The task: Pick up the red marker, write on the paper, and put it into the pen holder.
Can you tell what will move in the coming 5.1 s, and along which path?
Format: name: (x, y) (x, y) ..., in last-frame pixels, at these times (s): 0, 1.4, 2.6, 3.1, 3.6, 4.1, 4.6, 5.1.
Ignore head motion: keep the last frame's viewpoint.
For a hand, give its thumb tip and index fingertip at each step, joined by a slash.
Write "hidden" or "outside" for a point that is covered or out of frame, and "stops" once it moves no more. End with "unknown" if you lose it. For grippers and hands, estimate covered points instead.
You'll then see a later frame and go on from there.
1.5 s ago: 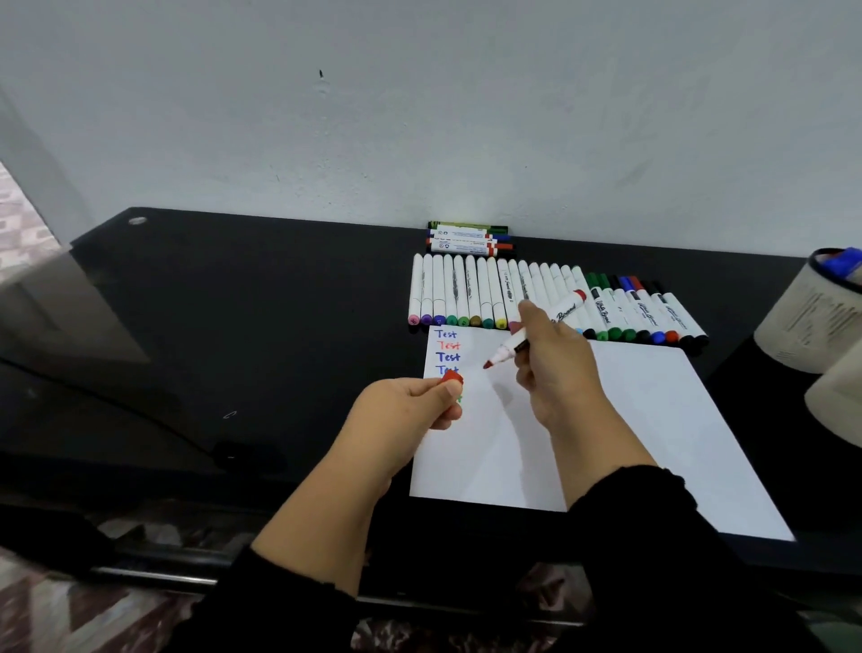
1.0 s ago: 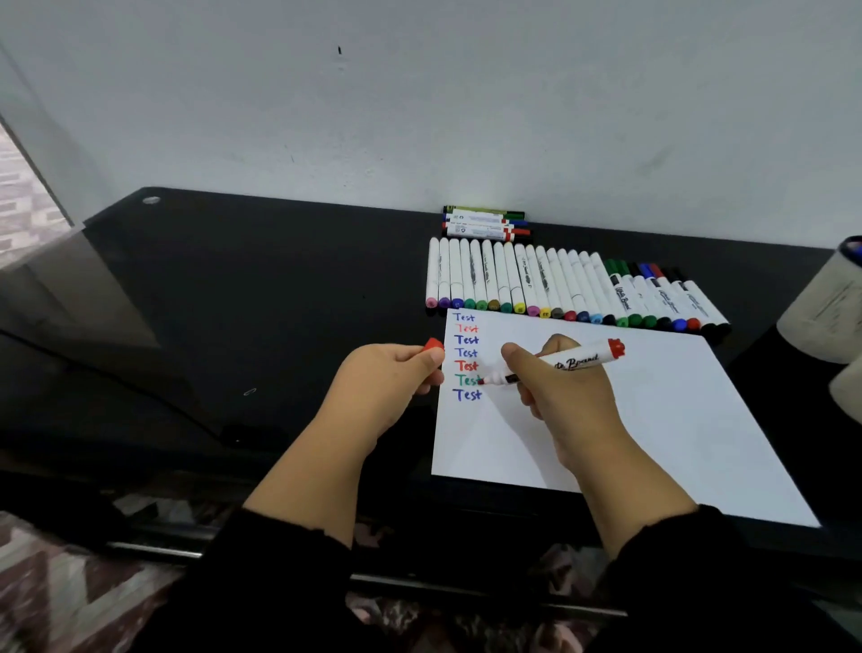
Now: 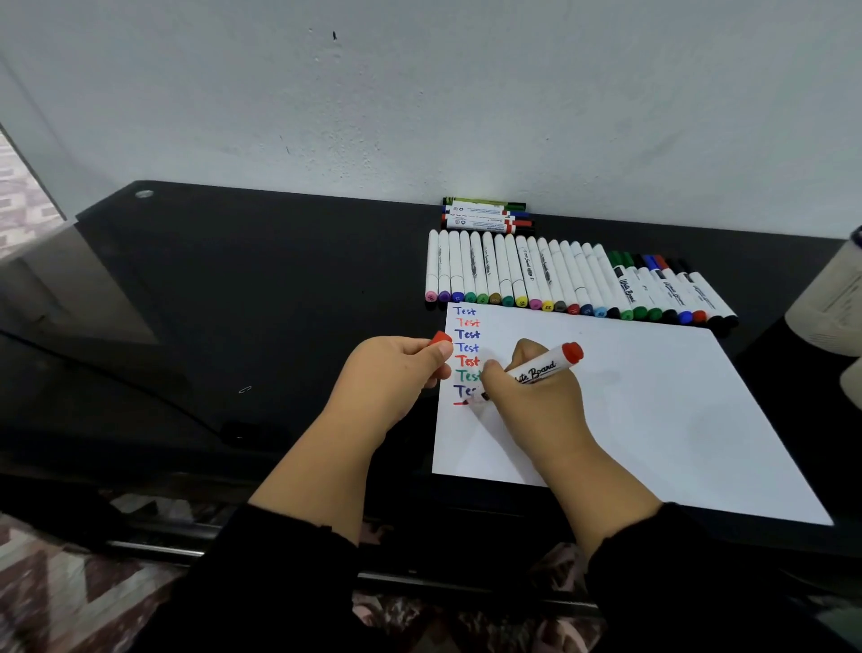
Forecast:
red whiteboard marker with script lettering: (528, 372) (539, 372) (563, 338) (591, 342) (590, 313) (709, 276) outside outside
left hand: (446, 335)/(450, 345) (453, 343)/(452, 349) (515, 356)/(511, 351) (540, 361)/(549, 356) (544, 335)/(542, 318) (682, 255)/(680, 248) (709, 300)/(680, 263) (694, 310)/(668, 272)
right hand: (487, 352)/(511, 376) (506, 358)/(531, 379) (548, 293)/(540, 324) (574, 323)/(591, 327) (619, 280)/(622, 300) (712, 280)/(712, 252) outside outside

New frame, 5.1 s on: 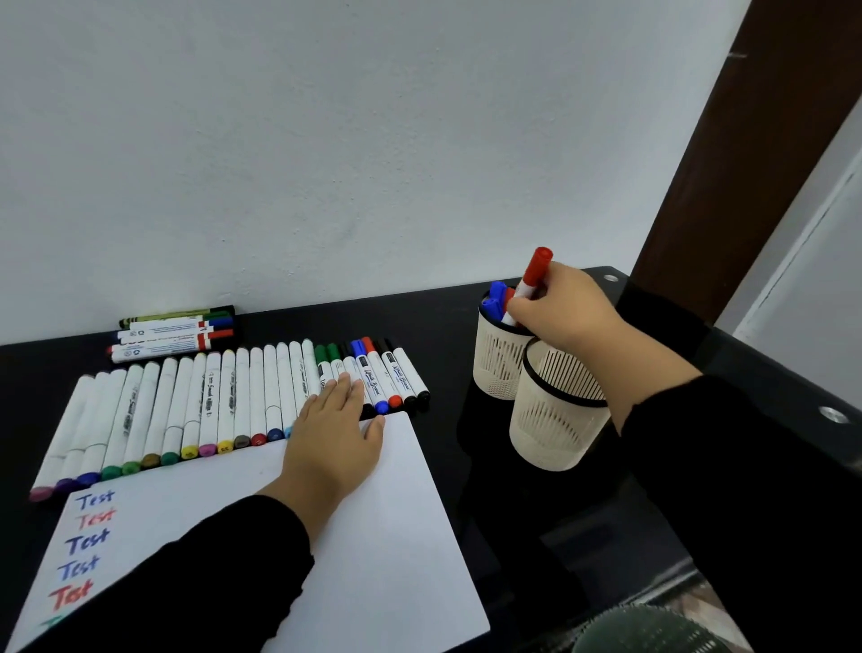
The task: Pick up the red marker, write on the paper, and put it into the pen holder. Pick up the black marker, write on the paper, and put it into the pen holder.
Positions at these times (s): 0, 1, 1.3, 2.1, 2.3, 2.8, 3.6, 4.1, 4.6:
red whiteboard marker with script lettering: (527, 287) (505, 302) stops
black Whiteboard 500 marker: (167, 350) (167, 350) (167, 350) (167, 350) (167, 350) (167, 350) (157, 343) (136, 348) (80, 466)
left hand: (379, 403)/(356, 365) (377, 403)/(355, 365) (373, 398)/(352, 366) (289, 371)/(280, 347) (227, 395)/(212, 362) (149, 415)/(126, 368) (152, 417)/(130, 373) (131, 412)/(134, 388) (75, 559)/(89, 539)
right hand: (519, 293)/(520, 298) (493, 307)/(507, 295) (501, 304)/(507, 308) (390, 306)/(401, 312) (320, 326)/(333, 335) (190, 342)/(199, 338) (175, 334)/(179, 327) (135, 353)/(139, 359) (50, 461)/(57, 494)

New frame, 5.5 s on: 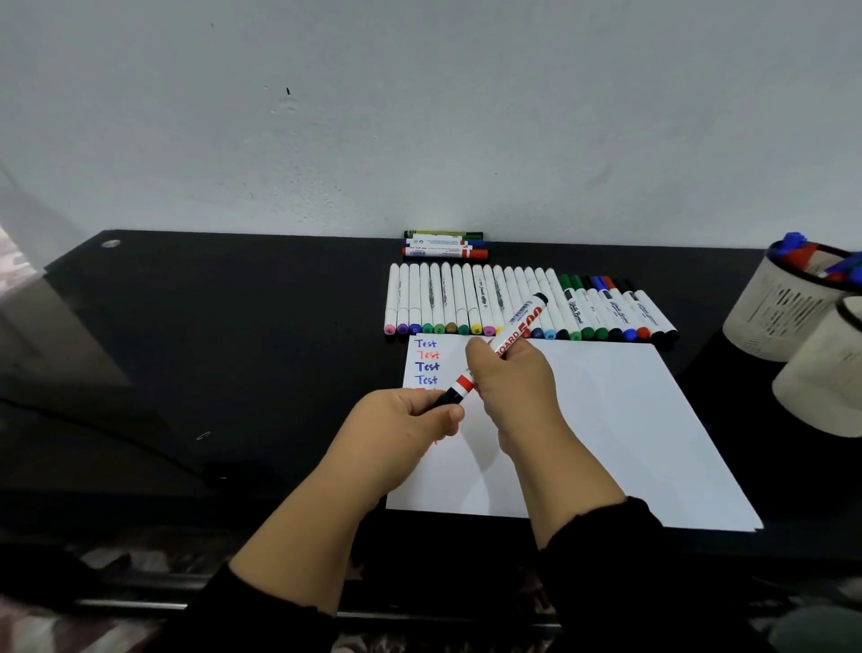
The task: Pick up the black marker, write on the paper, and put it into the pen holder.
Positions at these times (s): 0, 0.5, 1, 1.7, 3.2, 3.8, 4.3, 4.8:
black Whiteboard 500 marker: (493, 353) (487, 365) (525, 349) (495, 412) (498, 409) (501, 412) (507, 412) (518, 408)
left hand: (460, 402)/(465, 407) (457, 403)/(464, 418) (437, 403)/(444, 406) (394, 391)/(404, 408) (405, 394)/(412, 408) (409, 395)/(418, 411) (411, 395)/(418, 407) (413, 397)/(412, 387)
right hand: (472, 337)/(467, 353) (474, 347)/(473, 365) (501, 328)/(498, 352) (451, 396)/(477, 426) (449, 400)/(477, 424) (456, 407)/(485, 428) (464, 409)/(492, 428) (477, 408)/(502, 425)

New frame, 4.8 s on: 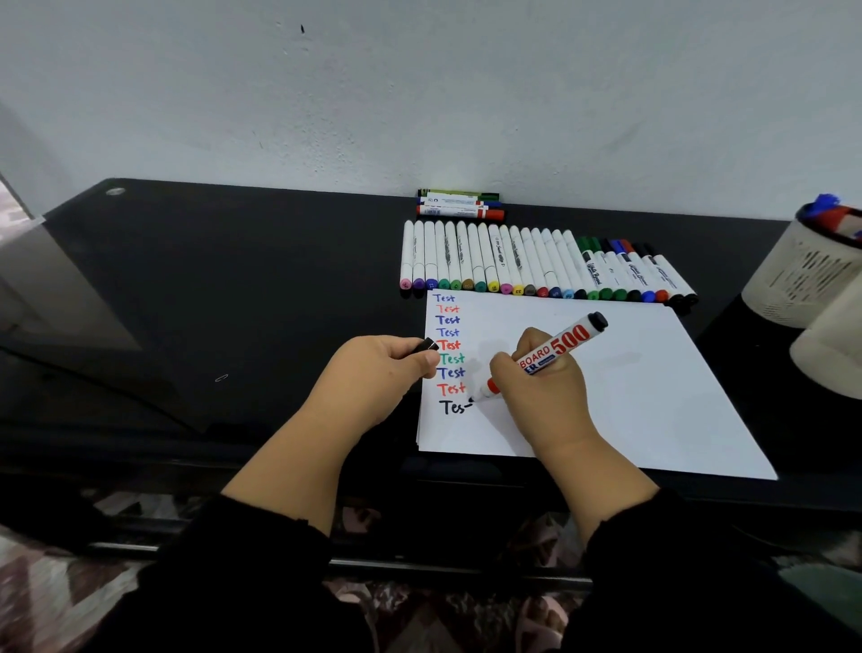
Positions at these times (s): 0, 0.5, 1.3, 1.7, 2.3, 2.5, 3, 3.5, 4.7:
black Whiteboard 500 marker: (541, 357) (554, 339) (568, 331) (587, 322) (587, 310) (576, 298) (697, 244) outside outside
left hand: (435, 344)/(433, 336) (446, 358)/(438, 335) (492, 362)/(487, 333) (501, 352)/(511, 345) (509, 333)/(522, 326) (509, 327)/(512, 311) (621, 229)/(613, 232) (661, 293)/(636, 258) (659, 296)/(638, 258)
right hand: (498, 357)/(525, 372) (511, 340)/(539, 350) (522, 299)/(535, 335) (534, 309)/(565, 327) (543, 297)/(546, 310) (575, 279)/(592, 297) (673, 250)/(675, 223) outside (841, 206)/outside

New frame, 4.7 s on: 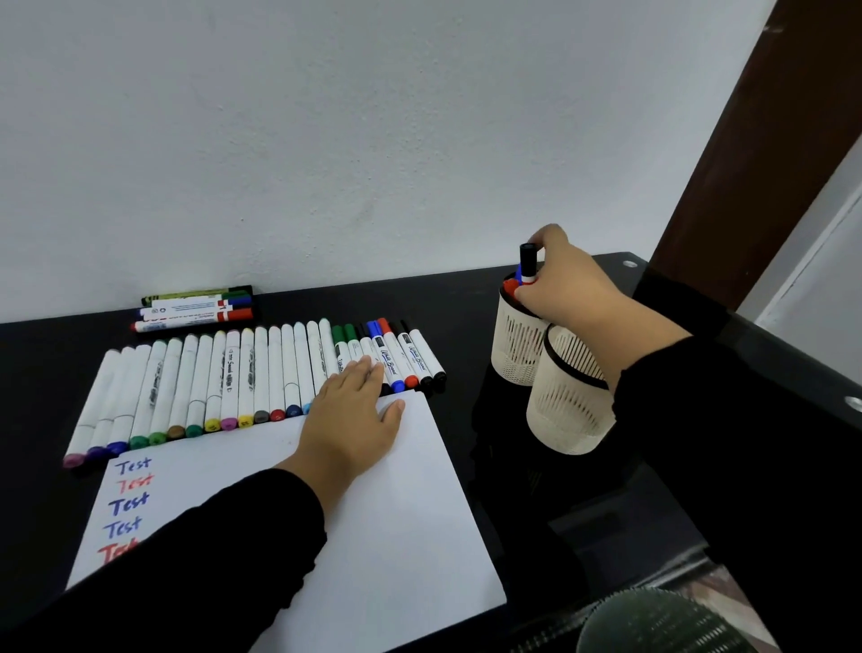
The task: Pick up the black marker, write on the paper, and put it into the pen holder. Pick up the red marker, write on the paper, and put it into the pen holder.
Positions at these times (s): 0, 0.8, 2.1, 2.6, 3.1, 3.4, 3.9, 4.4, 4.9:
black Whiteboard 500 marker: (528, 265) (527, 284) hidden hidden hidden hidden (523, 291) stops
red marker with barcode label: (193, 320) (193, 320) (193, 320) (182, 320) (190, 303) (198, 303) (190, 339) (146, 453) (151, 514)
left hand: (399, 389)/(379, 348) (397, 387)/(379, 349) (183, 389)/(160, 343) (182, 390)/(162, 344) (177, 393)/(159, 348) (189, 392)/(170, 354) (168, 399)/(177, 367) (128, 543)/(150, 523) (113, 610)/(116, 624)
right hand: (515, 280)/(528, 249) (516, 279)/(522, 276) (225, 309)/(237, 308) (207, 313)/(208, 305) (221, 302)/(221, 298) (215, 307)/(219, 311) (200, 351)/(206, 360) (130, 463)/(145, 489) (140, 486)/(136, 527)

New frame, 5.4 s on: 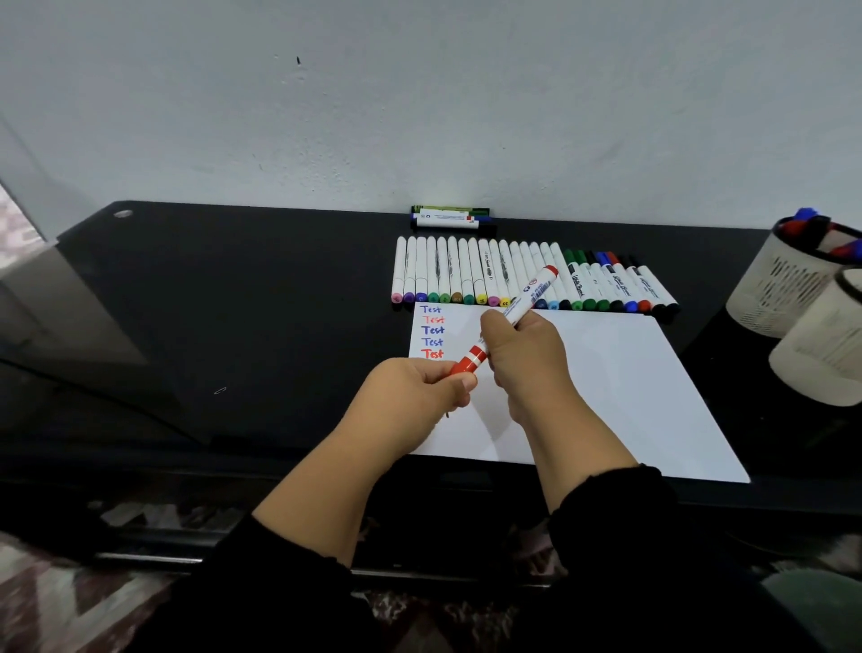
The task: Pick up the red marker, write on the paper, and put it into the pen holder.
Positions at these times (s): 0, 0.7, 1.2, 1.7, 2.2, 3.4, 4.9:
red marker with barcode label: (505, 322) (528, 321) (519, 381) (489, 393) (495, 393) (509, 388) (530, 352)
left hand: (475, 368)/(477, 379) (444, 371)/(451, 380) (403, 347)/(413, 364) (409, 351)/(418, 368) (410, 352)/(418, 364) (413, 354)/(420, 365) (473, 388)/(475, 369)
right hand: (485, 311)/(482, 331) (506, 301)/(501, 325) (462, 356)/(483, 384) (440, 369)/(462, 395) (453, 374)/(471, 396) (476, 377)/(495, 394) (486, 351)/(521, 360)

